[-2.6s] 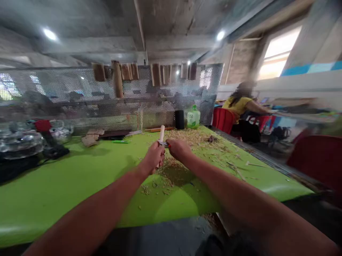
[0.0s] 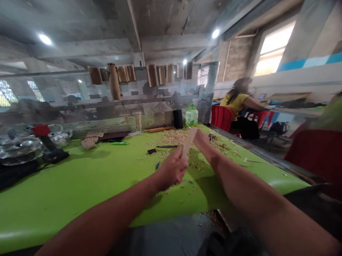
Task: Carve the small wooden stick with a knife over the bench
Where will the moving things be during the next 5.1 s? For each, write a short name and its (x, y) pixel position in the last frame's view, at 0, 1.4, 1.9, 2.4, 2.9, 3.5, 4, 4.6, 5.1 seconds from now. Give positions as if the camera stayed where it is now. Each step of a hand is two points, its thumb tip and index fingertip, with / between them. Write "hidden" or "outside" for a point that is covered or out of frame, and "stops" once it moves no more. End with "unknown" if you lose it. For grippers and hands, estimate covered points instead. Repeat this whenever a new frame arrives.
small pale wooden stick: (186, 148) (176, 143) (159, 141) (163, 144) (170, 144) (160, 143) (190, 151) (160, 142) (161, 145)
small red-handled carving knife: hidden (188, 132) (167, 143) (172, 139) (185, 132) (168, 142) stops
left hand: (187, 162)/(188, 157) (179, 156)/(180, 150) (165, 148)/(161, 145) (170, 151)/(167, 147) (177, 155)/(177, 148) (167, 150)/(163, 146) (187, 162)/(188, 154) (166, 149)/(163, 146) (169, 150)/(165, 147)
right hand: (190, 134)/(189, 134) (187, 134)/(185, 134) (169, 144)/(168, 146) (173, 140)/(172, 140) (187, 133)/(185, 134) (170, 143)/(169, 145) unknown

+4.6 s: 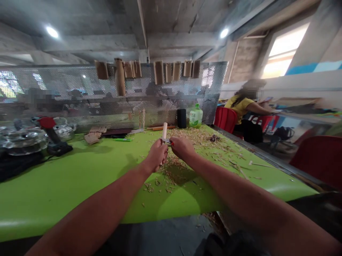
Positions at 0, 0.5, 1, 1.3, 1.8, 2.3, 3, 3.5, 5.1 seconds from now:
small pale wooden stick: (164, 140) (165, 143) (175, 144) (163, 142) (163, 142) (182, 144) (164, 142) (177, 142) (188, 149)
small red-handled carving knife: (170, 142) (172, 141) (189, 131) (173, 139) (169, 143) (193, 130) (171, 142) (190, 131) hidden
left hand: (170, 147)/(167, 145) (172, 148)/(169, 145) (182, 156)/(182, 149) (170, 148)/(165, 146) (171, 147)/(166, 144) (186, 159)/(186, 151) (171, 149)/(168, 144) (184, 157)/(184, 150) (192, 164)/(191, 154)
right hand: (172, 143)/(171, 146) (173, 141)/(173, 143) (191, 133)/(190, 135) (174, 140)/(173, 142) (171, 143)/(171, 145) (194, 135)/(192, 136) (172, 142)/(172, 144) (189, 134)/(188, 135) unknown

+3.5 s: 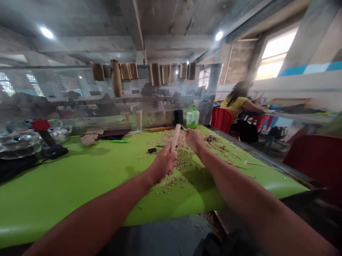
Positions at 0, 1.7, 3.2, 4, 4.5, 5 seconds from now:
small pale wooden stick: (174, 143) (185, 149) (194, 152) (162, 142) (165, 145) (183, 148)
small red-handled carving knife: (186, 132) hidden (194, 130) (168, 143) (172, 139) (189, 129)
left hand: (181, 157)/(181, 150) (189, 164)/(188, 154) (191, 169)/(191, 156) (168, 150)/(166, 147) (173, 152)/(172, 146) (189, 164)/(188, 155)

